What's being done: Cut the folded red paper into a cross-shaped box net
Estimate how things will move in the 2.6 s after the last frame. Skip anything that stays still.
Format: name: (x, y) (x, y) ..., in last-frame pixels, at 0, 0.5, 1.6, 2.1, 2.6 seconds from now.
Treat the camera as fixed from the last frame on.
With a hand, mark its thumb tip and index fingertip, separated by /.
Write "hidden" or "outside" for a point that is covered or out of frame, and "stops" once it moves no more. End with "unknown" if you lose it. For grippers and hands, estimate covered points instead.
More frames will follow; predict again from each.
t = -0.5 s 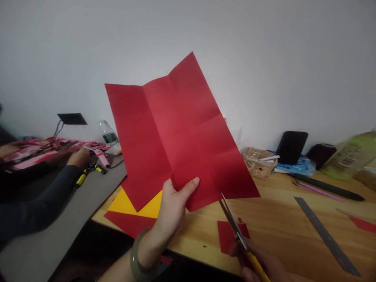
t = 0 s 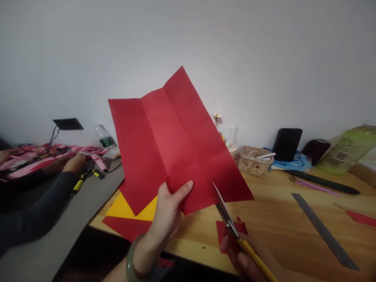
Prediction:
creased red paper sheet: (176, 145) (172, 144) (111, 146) (107, 147) (110, 153)
left hand: (194, 178)/(188, 165) (191, 178)/(184, 163) (186, 189)/(177, 176) (186, 189)/(175, 176) (184, 189)/(174, 175)

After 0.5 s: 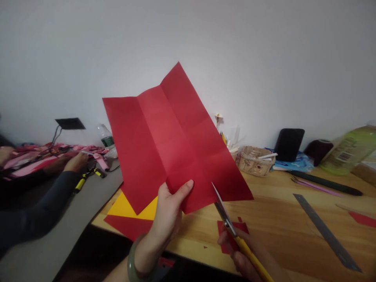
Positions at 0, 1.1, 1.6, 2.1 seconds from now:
creased red paper sheet: (173, 143) (114, 145) (110, 146) (113, 152)
left hand: (193, 178)/(186, 163) (188, 188)/(179, 176) (188, 189)/(177, 176) (186, 188)/(175, 175)

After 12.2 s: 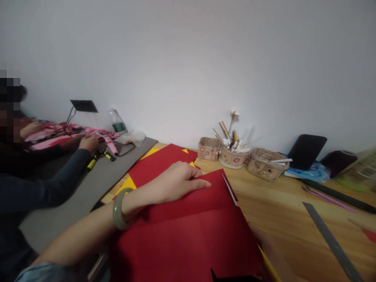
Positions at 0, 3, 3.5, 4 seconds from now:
creased red paper sheet: (185, 231) (189, 244) (216, 208) (253, 173)
scissors with yellow and red handles: (244, 219) (267, 207) (311, 210) (351, 263)
left hand: (211, 183)/(188, 186) (228, 197)/(203, 199) (209, 199)/(209, 208) (203, 185)/(217, 196)
right hand: (225, 239)/(217, 223) (252, 213)/(243, 218) (268, 212)/(266, 208) (268, 223)/(276, 223)

